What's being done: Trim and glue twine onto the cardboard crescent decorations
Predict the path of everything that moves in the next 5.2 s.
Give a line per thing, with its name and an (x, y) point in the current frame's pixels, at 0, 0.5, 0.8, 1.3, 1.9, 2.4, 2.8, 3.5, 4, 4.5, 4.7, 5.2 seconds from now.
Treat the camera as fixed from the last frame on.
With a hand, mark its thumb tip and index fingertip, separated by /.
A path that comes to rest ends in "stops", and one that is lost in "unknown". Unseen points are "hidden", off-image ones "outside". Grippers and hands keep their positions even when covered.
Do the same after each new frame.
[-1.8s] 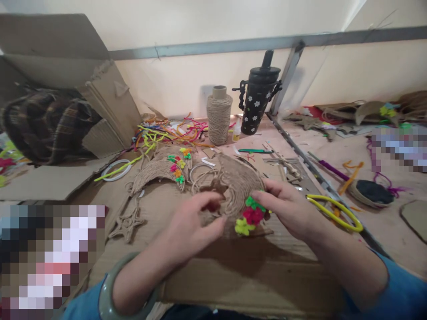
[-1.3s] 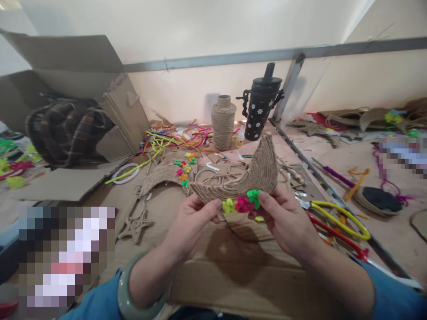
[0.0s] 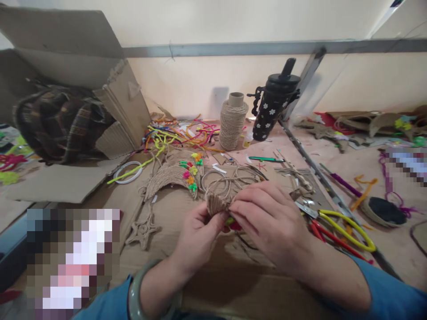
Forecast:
twine-wrapped crescent with three flowers: (228, 209) (226, 208) (224, 208) (225, 205) (223, 203) (222, 203) (222, 203) (243, 209) (240, 206) (238, 202) stops
small glue bottle with yellow label: (248, 137) (248, 137) (248, 137) (248, 137) (248, 137) (248, 137) (248, 137) (248, 141) (268, 125) (285, 172) (269, 170) (248, 178)
left hand: (232, 210)/(232, 216) (232, 211)/(230, 213) (227, 207)/(228, 212) (230, 207)/(227, 211) (228, 204)/(227, 204) (227, 205)/(226, 203) (229, 205)/(227, 203) (224, 200)/(220, 195) (221, 197)/(220, 194) stops
right hand: (234, 209)/(230, 213) (232, 207)/(231, 217) (233, 209)/(229, 216) (237, 205)/(230, 212) (234, 205)/(227, 208) (236, 205)/(228, 212) (236, 203)/(226, 207) (244, 144)/(246, 141) (262, 135)/(264, 127) (276, 184)/(278, 162) (264, 181)/(263, 158) (243, 184)/(244, 170)

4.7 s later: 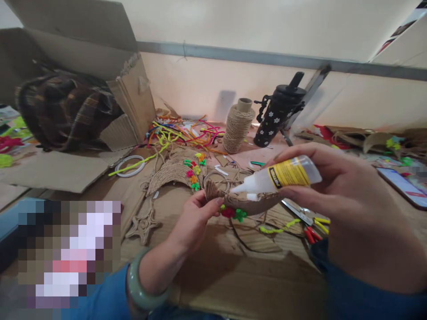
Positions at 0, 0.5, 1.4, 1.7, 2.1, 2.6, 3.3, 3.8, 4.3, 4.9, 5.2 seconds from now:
twine-wrapped crescent with three flowers: (242, 204) (242, 205) (234, 208) (234, 208) (232, 206) (234, 204) (236, 203) stops
small glue bottle with yellow label: (282, 176) (257, 180) (249, 191) (248, 192) (245, 194) (249, 187) (249, 184) (250, 180) (252, 185) (246, 176) (245, 179)
left hand: (226, 198)/(225, 193) (227, 197)/(226, 193) (219, 196)/(218, 196) (220, 195)/(220, 195) (219, 192)/(219, 195) (222, 196)/(223, 194) (224, 197)/(226, 196) (231, 202)/(229, 199) (231, 202)/(232, 202) (235, 206)/(234, 200) (234, 203)/(231, 198)
right hand: (274, 186)/(275, 164) (253, 187)/(253, 173) (247, 196)/(243, 178) (245, 199)/(243, 177) (240, 201)/(239, 183) (246, 198)/(246, 178) (245, 189)/(245, 169) (242, 188)/(246, 172) (243, 186)/(250, 187) (238, 183)/(243, 150) (237, 189)/(244, 148)

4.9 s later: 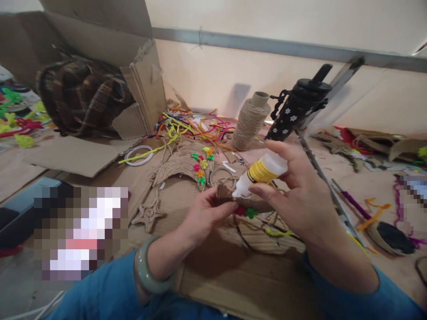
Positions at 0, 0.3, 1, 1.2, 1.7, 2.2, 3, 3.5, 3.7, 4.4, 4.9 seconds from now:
small glue bottle with yellow label: (260, 173) (259, 176) (256, 177) (259, 177) (269, 175) (261, 181) (261, 184) (255, 178) (255, 177) (256, 182) (258, 186)
left hand: (243, 204)/(242, 198) (242, 201)/(239, 196) (242, 203)/(239, 197) (242, 202)/(239, 198) (242, 201)/(239, 198) (237, 195)/(233, 192) (242, 198)/(237, 196) (241, 198)/(234, 198) (241, 199)/(236, 197) stops
right hand: (248, 181)/(258, 146) (247, 187)/(261, 144) (248, 186)/(257, 153) (250, 187)/(251, 164) (257, 186)/(263, 160) (249, 190)/(256, 170) (247, 193)/(253, 178) (243, 190)/(253, 159) (244, 190)/(260, 159) (246, 191)/(255, 159) (251, 191)/(254, 177)

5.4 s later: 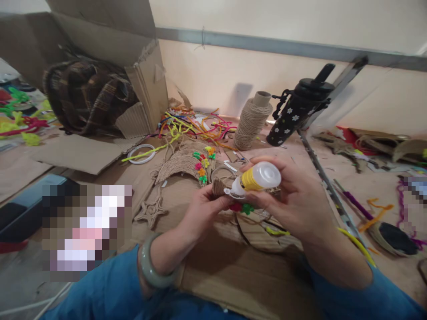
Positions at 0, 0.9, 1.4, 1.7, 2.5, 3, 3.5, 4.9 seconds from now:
small glue bottle with yellow label: (254, 179) (259, 183) (260, 184) (263, 169) (250, 182) (253, 178) (259, 181) (259, 172)
right hand: (242, 188)/(245, 166) (247, 187)/(250, 182) (247, 185)/(252, 183) (255, 173)/(256, 164) (243, 192)/(243, 174) (242, 187)/(244, 170) (248, 185)/(252, 182) (247, 184)/(255, 159)

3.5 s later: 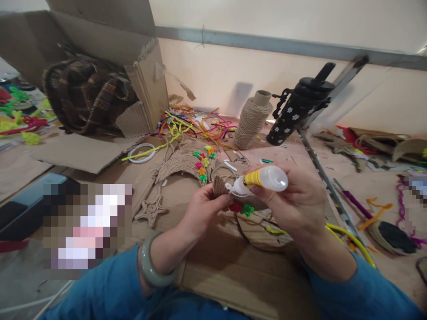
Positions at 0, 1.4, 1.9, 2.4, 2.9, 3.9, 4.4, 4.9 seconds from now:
small glue bottle with yellow label: (259, 180) (259, 171) (262, 176) (261, 170) (261, 176) (255, 168) stops
right hand: (248, 184)/(252, 181) (247, 183)/(255, 158) (248, 183)/(256, 171) (250, 181)/(258, 157) (248, 181)/(253, 167) (245, 176)/(259, 156) (248, 178)/(256, 162) (246, 176)/(253, 161)

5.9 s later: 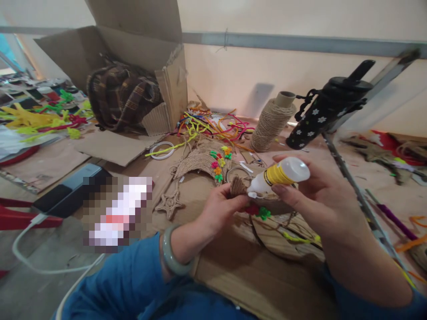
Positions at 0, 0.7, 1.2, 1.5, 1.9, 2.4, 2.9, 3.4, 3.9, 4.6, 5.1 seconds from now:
twine-wrapped crescent with three flowers: (263, 204) (265, 204) (265, 204) (264, 201) (265, 200) (266, 201) (265, 202) (265, 201) (269, 203) (268, 208) (269, 210)
small glue bottle with yellow label: (278, 175) (281, 175) (280, 176) (276, 171) (275, 169) (279, 173) (284, 175) (298, 169) (353, 126) (287, 143) (278, 149)
left hand: (259, 196)/(253, 195) (257, 198)/(250, 197) (255, 197)/(250, 197) (257, 196)/(252, 193) (258, 195)/(252, 192) (260, 197)/(253, 194) (257, 197)/(252, 196) (254, 196)/(251, 193) (251, 195)/(247, 190) (252, 199)/(247, 194) (250, 196)/(245, 197)
right hand: (271, 185)/(272, 160) (274, 177)/(275, 171) (271, 174)/(276, 174) (265, 178)/(274, 160) (269, 177)/(285, 152) (270, 178)/(281, 160) (274, 175)/(283, 167) (293, 171)/(303, 157) (349, 134)/(351, 132) (277, 143)/(277, 139) unknown

